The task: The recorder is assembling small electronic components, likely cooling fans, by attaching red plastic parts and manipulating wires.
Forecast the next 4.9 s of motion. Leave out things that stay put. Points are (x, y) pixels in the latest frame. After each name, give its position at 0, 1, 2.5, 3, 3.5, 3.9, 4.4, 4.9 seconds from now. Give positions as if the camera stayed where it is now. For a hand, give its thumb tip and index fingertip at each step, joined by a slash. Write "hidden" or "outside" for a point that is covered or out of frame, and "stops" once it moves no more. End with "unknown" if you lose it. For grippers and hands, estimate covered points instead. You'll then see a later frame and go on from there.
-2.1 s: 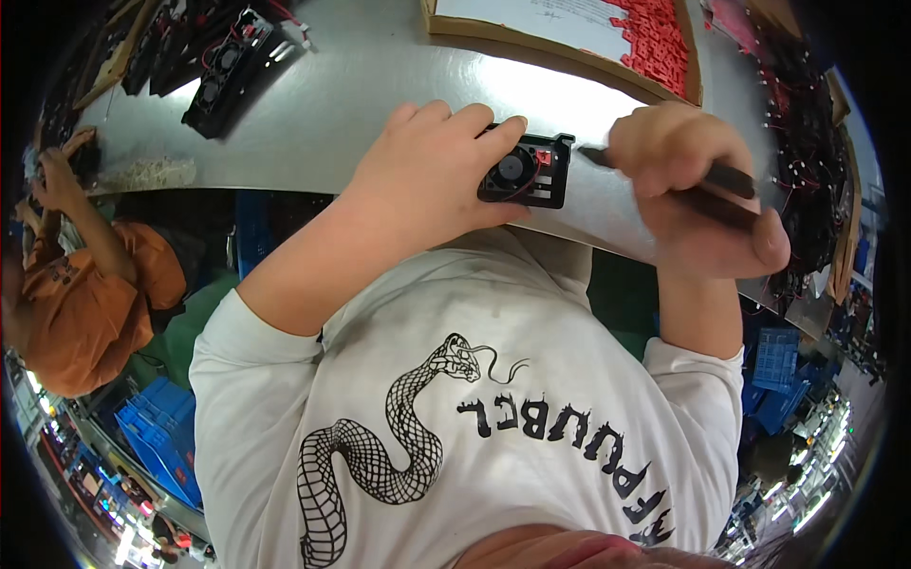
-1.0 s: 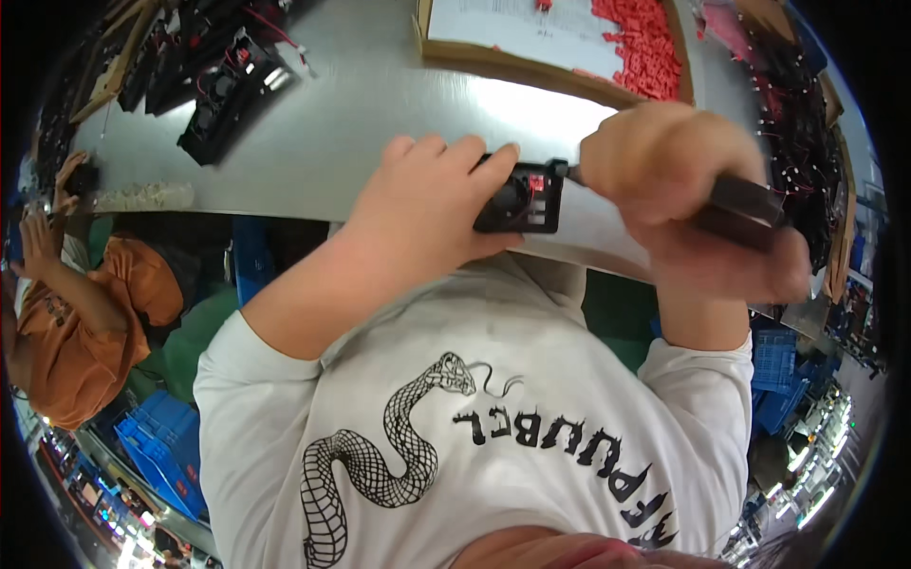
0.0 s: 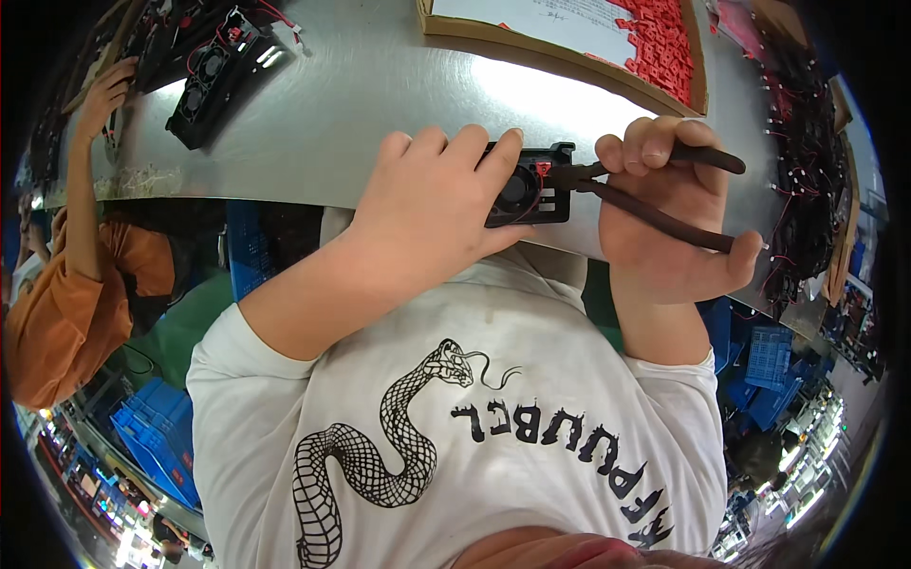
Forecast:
black cooling fan assembly: (515, 186) (521, 201) (521, 196) (472, 156) hidden hidden hidden hidden
dark-handled cutting pliers: (633, 185) (632, 200) (630, 233) (667, 212) (633, 158) stops
black cooling fan assembly: hidden hidden hidden hidden (781, 279) (776, 279) (571, 293) (486, 183)
left hand: (515, 228)/(514, 142) (517, 241)/(526, 153) (514, 239)/(524, 151) (465, 190)/(474, 105) (333, 49)/outside (490, 192)/(541, 121) (509, 284)/(599, 223) (461, 224)/(529, 125)
right hand: (771, 276)/(692, 126) (754, 319)/(650, 140) (722, 368)/(701, 214) (741, 309)/(726, 182) (772, 281)/(782, 271) (770, 289)/(780, 281) (634, 285)/(631, 299) outside

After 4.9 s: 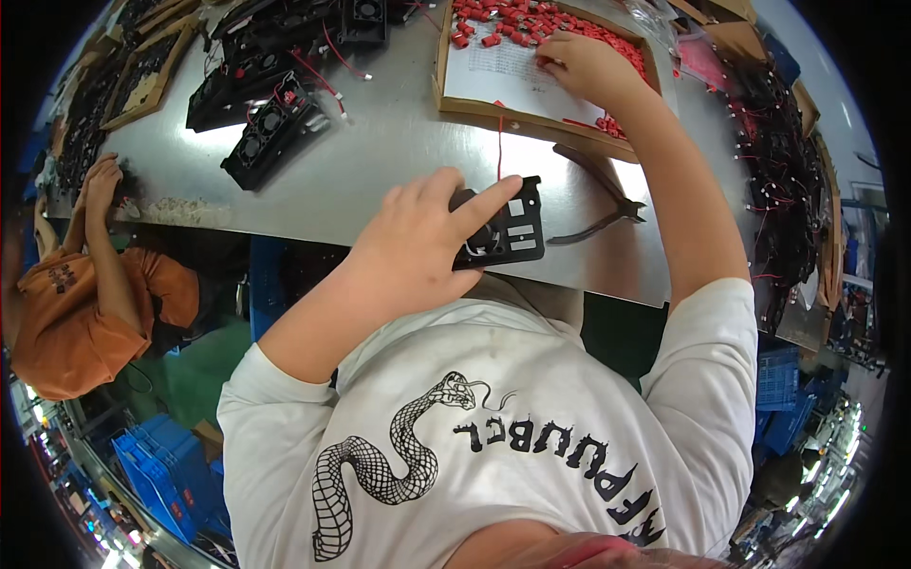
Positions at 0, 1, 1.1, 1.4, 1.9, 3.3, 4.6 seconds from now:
black cooling fan assembly: (484, 228) (479, 225) (479, 225) (488, 227) (487, 229) (479, 227) (505, 235)
small red plastic clip: (542, 60) (506, 212) (506, 212) (511, 211) (514, 216) hidden hidden
small red plastic clip: hidden hidden hidden hidden (587, 83) (506, 213) hidden
left hand: (467, 264)/(512, 180) (484, 264)/(480, 188) (486, 264)/(481, 189) (492, 264)/(488, 192) (494, 265)/(490, 195) (484, 258)/(482, 194) (499, 264)/(503, 208)
right hand: (554, 64)/(540, 53) (536, 231)/(535, 210) (537, 229)/(535, 210) (522, 218)/(523, 207) (590, 88)/(585, 76) (544, 236)/(541, 188) (679, 223)/(589, 214)

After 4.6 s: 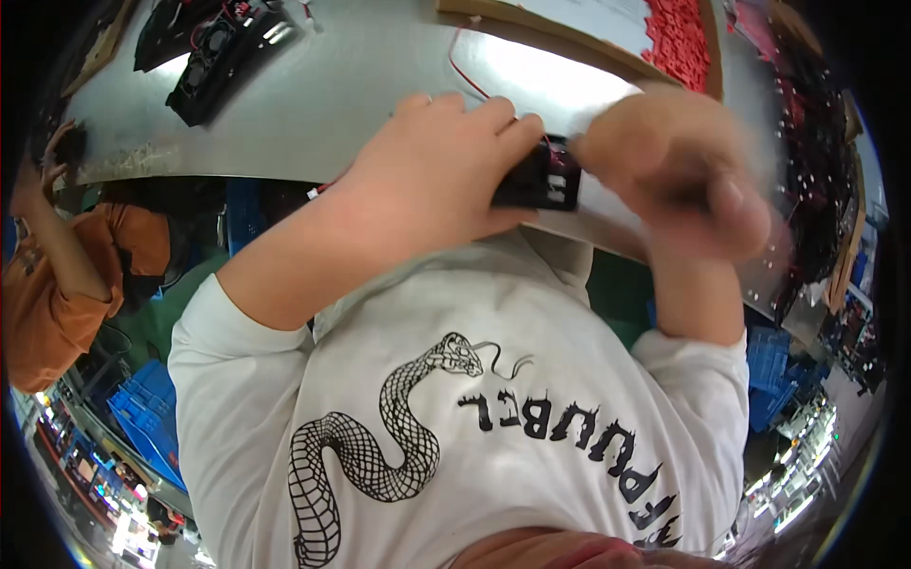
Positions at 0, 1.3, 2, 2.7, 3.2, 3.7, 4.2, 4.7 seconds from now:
dark-handled cutting pliers: (669, 182) (680, 232) (657, 196) (653, 200) (664, 193) (636, 201) (642, 196) (647, 205)
black cooling fan assembly: (520, 175) (520, 194) (526, 185) (529, 184) (523, 194) (523, 194) (526, 196) (529, 197)
left hand: (509, 209)/(522, 141) (516, 211)/(539, 147) (509, 219)/(530, 137) (516, 217)/(530, 144) (511, 221)/(534, 152) (513, 225)/(536, 149) (509, 227)/(533, 148) (506, 230)/(536, 148)
right hand: (782, 242)/(666, 186) (739, 286)/(616, 279) (786, 289)/(739, 129) (734, 255)/(646, 140) (759, 248)/(645, 185) (705, 276)/(653, 95) (761, 279)/(726, 102) (742, 304)/(725, 115)

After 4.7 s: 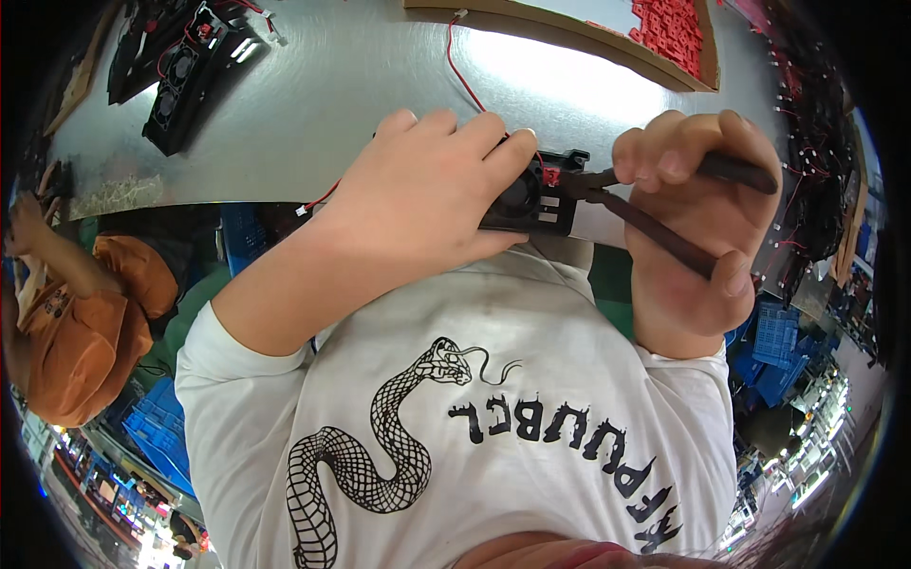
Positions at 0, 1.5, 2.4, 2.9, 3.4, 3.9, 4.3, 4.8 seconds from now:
dark-handled cutting pliers: (643, 199) (661, 266) (643, 221) (644, 227) (646, 228) (648, 235) (662, 238) (658, 239)
black cooling fan assembly: (518, 193) (513, 204) (524, 204) (526, 207) (530, 213) stops
small red plastic clip: (551, 176) hidden (555, 185) (558, 188) (563, 196) stops
left hand: (496, 229)/(521, 140) (503, 231)/(527, 161) (504, 236)/(526, 153) (498, 235)/(528, 152) (514, 242)/(533, 159) (514, 242)/(536, 164) (504, 244)/(535, 173) (513, 241)/(535, 164)
right hand: (749, 318)/(729, 100) (639, 288)/(591, 311) (716, 366)/(758, 202) (708, 353)/(730, 199) (701, 342)/(711, 196) (668, 318)/(679, 205) (698, 348)/(710, 177) (702, 351)/(717, 185)

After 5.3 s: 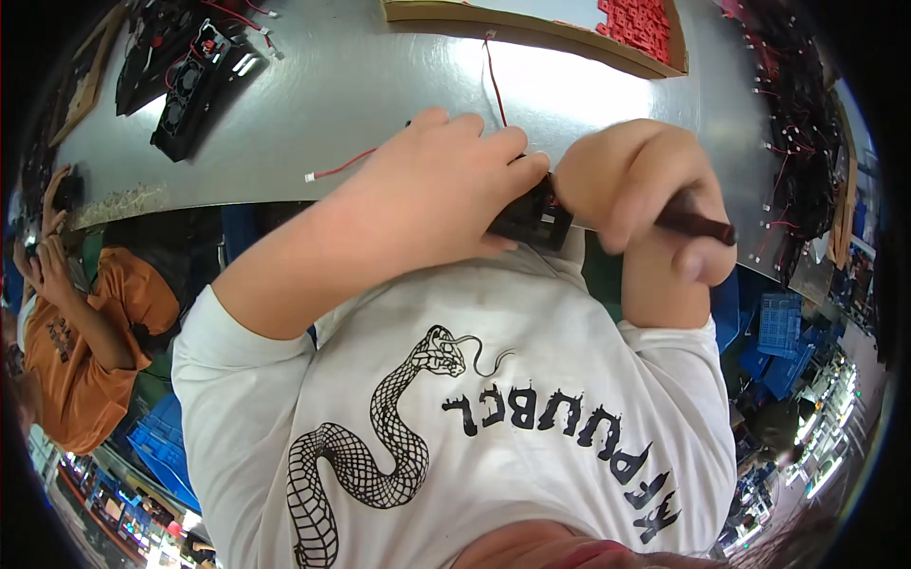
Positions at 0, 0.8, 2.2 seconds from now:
dark-handled cutting pliers: (662, 216) (627, 214) (611, 166)
black cooling fan assembly: (521, 213) (516, 190) (238, 28)
left hand: (499, 238)/(531, 171) (503, 229)/(518, 152) (268, 56)/outside
right hand: (700, 294)/(642, 232) (677, 300)/(702, 239) (548, 217)/(572, 137)

